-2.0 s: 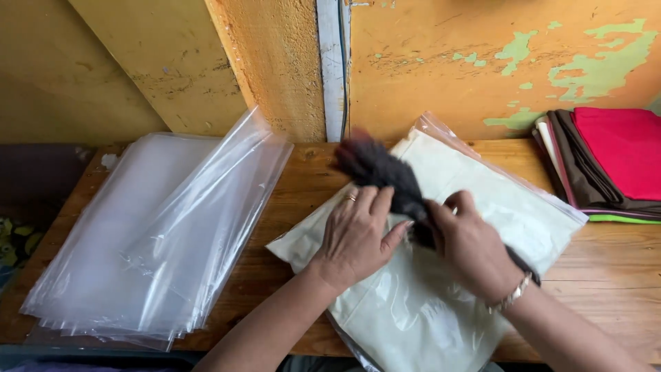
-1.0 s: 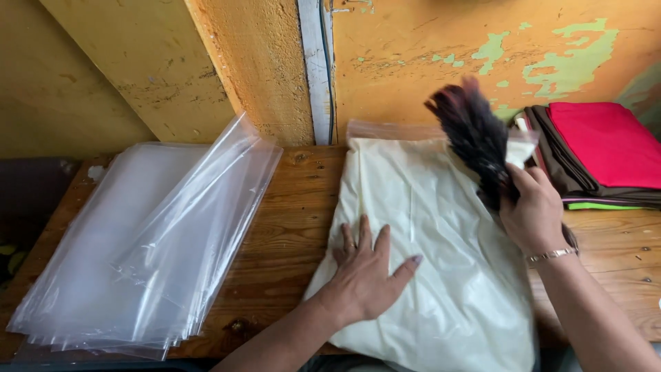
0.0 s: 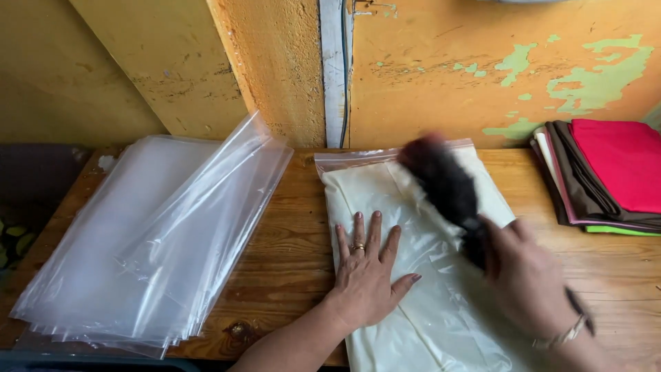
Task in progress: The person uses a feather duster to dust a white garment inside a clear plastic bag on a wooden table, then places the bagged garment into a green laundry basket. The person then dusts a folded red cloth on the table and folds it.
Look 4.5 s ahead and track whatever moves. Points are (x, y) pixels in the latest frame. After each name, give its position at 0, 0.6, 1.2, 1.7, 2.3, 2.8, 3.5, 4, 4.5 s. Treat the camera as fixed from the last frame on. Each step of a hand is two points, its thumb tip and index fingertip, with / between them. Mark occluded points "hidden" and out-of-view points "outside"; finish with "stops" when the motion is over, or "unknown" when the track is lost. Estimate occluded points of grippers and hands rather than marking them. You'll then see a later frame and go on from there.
black feather duster: (478, 236) (482, 219) (480, 212) (504, 242) (503, 249) (540, 246) stops
white garment in clear plastic bag: (434, 263) (435, 258) (433, 260) (432, 263) (428, 262) (408, 259) (431, 255) (437, 266) (433, 265)
left hand: (418, 275)/(398, 229) (415, 273)/(397, 226) (414, 273)/(396, 226) (415, 273)/(397, 226) (407, 271)/(389, 223) (420, 284)/(407, 233) (358, 238)/(329, 214) (366, 230)/(345, 227) (364, 220)/(339, 209)
right hand: (490, 252)/(481, 224) (490, 232)/(494, 233) (491, 207)/(492, 213) (521, 251)/(519, 242) (513, 263)/(509, 245) (438, 289)/(444, 239) (520, 271)/(548, 308) (526, 291)/(537, 272) (511, 311)/(530, 263)

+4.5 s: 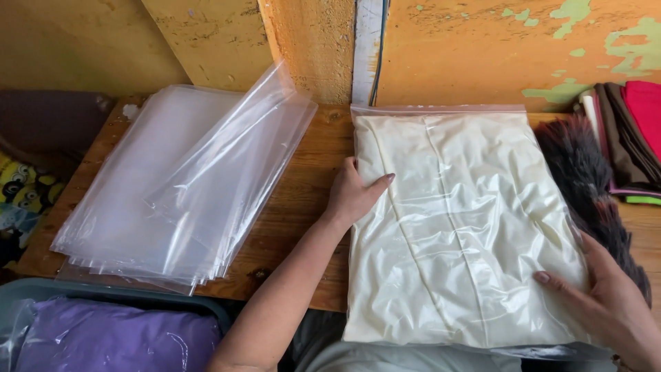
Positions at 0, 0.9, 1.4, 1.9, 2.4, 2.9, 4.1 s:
white garment in clear plastic bag: (460, 225) (391, 228) outside outside outside outside outside
left hand: (391, 177)/(364, 167) (354, 181)/(333, 157) (109, 255)/(102, 204) unknown

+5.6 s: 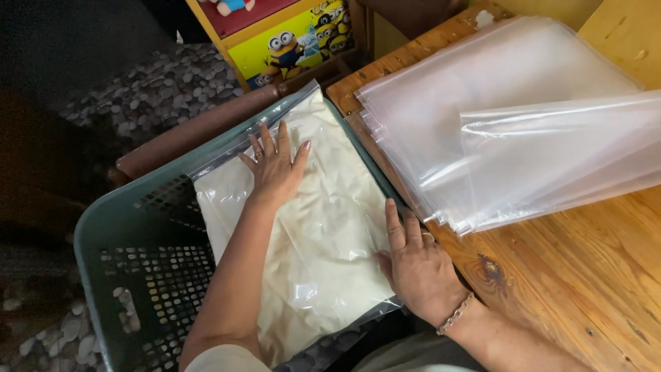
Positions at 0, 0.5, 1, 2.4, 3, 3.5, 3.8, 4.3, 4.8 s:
white garment in clear plastic bag: (299, 222) (295, 231) (336, 168) stops
left hand: (306, 142)/(280, 123) (344, 155)/(330, 127) (391, 140)/(384, 97) outside outside outside outside outside outside
right hand: (379, 257)/(392, 203) (354, 295)/(358, 239) (432, 304)/(438, 261) outside outside outside outside outside outside

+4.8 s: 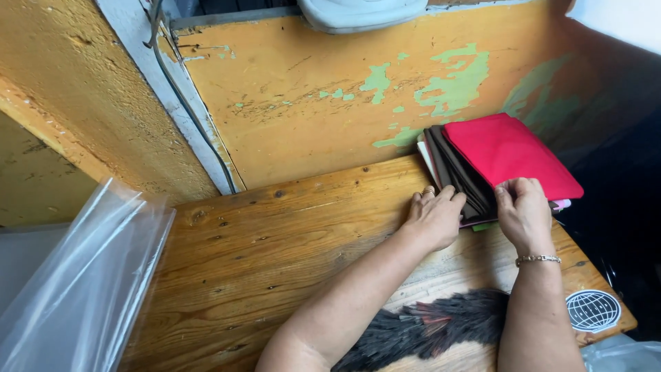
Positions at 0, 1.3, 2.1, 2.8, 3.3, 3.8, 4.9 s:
black feather duster: (432, 328) (432, 328) (406, 264) (337, 261) (344, 254) (325, 280) (269, 344)
red cloth: (511, 157) (340, 235) (285, 277) (262, 285) (264, 286) (271, 277) (288, 263)
left hand: (456, 216)/(458, 207) (284, 235)/(291, 208) (276, 267)/(266, 268) (274, 278)/(258, 244) (276, 278)/(258, 245) (276, 274)/(237, 269) (260, 271)/(250, 248)
right hand: (499, 188)/(502, 196) (398, 230)/(406, 219) (392, 259)/(387, 256) (311, 215)/(306, 202) (332, 207)/(334, 205) (308, 224)/(307, 220) (279, 274)/(272, 265)

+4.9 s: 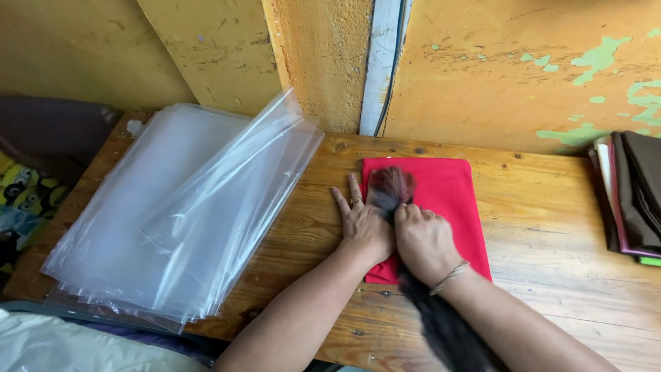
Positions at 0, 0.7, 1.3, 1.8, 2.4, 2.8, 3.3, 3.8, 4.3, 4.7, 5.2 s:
black feather duster: (415, 274) (431, 262) (525, 232) (525, 232) (525, 232) (525, 232) (527, 255) (600, 239) (635, 233) (445, 273) (471, 275)
red cloth: (429, 215) (422, 216) (423, 212) (419, 210) (428, 223) (461, 196) (428, 210) (458, 222) (450, 220) (473, 221) (468, 221)
left hand: (393, 214)/(384, 191) (398, 211)/(382, 182) (382, 183)/(378, 172) (376, 182)/(368, 165) (413, 210)/(392, 171) (335, 197)/(343, 184) (447, 252)/(446, 205) (461, 243)/(453, 233) (430, 245)/(412, 201) (410, 240)/(391, 195) (400, 216)/(390, 183)
right hand: (409, 223)/(403, 213) (419, 204)/(424, 206) (381, 281)/(402, 251) (398, 249)/(399, 240) (417, 210)/(425, 219) (573, 213)/(575, 220) (510, 212)/(535, 208) (599, 208)/(602, 198) (648, 187)/(651, 174) (438, 240)/(428, 225) (469, 236)/(457, 203)

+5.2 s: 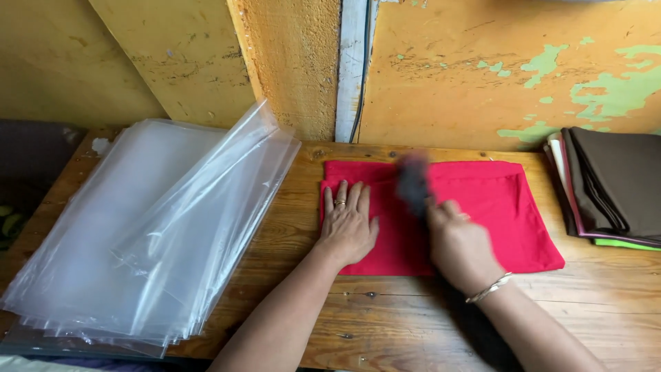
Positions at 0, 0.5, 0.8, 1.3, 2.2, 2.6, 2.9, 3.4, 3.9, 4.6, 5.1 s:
black feather duster: (446, 263) (544, 255) (444, 264) (532, 235) (580, 249) (546, 266) (525, 276) (594, 285) (439, 280) (477, 264) (481, 224)
red cloth: (442, 217) (422, 212) (429, 209) (419, 209) (427, 234) (448, 256) (427, 254) (430, 256) (423, 260) (414, 260) (413, 256)
left hand: (378, 217)/(367, 186) (371, 202)/(349, 176) (353, 202)/(346, 196) (405, 217)/(402, 206) (394, 242)/(363, 248) (409, 232)/(396, 199) (382, 228)/(355, 199) (388, 264)/(384, 222) (415, 276)/(401, 235) (393, 223)/(371, 193) (382, 226)/(363, 194)
right hand: (443, 232)/(430, 201) (552, 217)/(547, 210) (431, 236)/(420, 216) (539, 202)/(532, 206) (536, 216)/(547, 207) unknown

